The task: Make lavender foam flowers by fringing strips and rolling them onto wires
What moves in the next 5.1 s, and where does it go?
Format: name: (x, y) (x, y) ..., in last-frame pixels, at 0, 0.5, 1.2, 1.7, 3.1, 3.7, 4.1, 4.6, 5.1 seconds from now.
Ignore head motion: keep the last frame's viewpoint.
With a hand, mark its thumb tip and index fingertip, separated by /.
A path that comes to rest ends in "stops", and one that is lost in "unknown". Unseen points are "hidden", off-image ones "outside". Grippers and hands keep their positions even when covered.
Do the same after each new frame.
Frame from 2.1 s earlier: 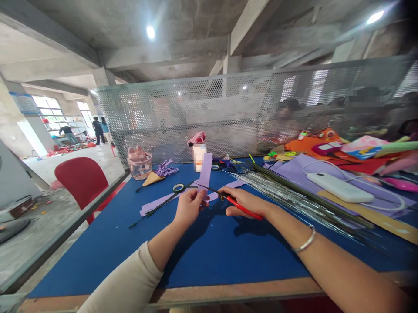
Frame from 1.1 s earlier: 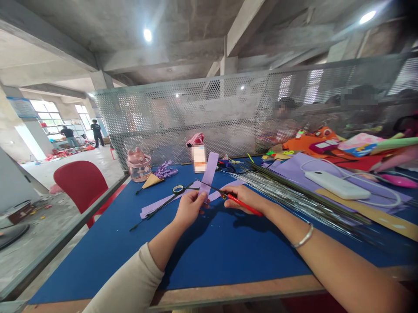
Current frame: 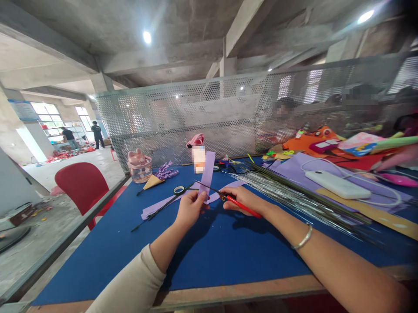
lavender foam strip: (207, 174) (207, 173) (206, 176) (207, 178) (206, 182) (203, 181) (204, 181) (205, 182) (201, 181)

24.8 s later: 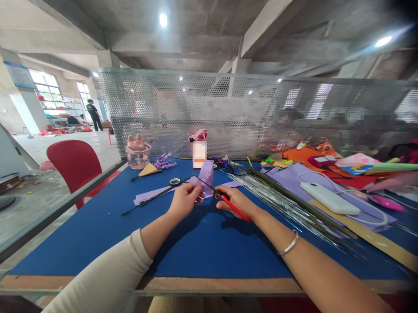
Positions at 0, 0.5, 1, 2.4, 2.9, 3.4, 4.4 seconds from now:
left hand: (205, 185)/(203, 192) (205, 185)/(202, 192) (205, 185)/(203, 191) (204, 183)/(202, 187) (204, 183)/(202, 187) (199, 180)/(197, 184) (203, 182)/(201, 187)

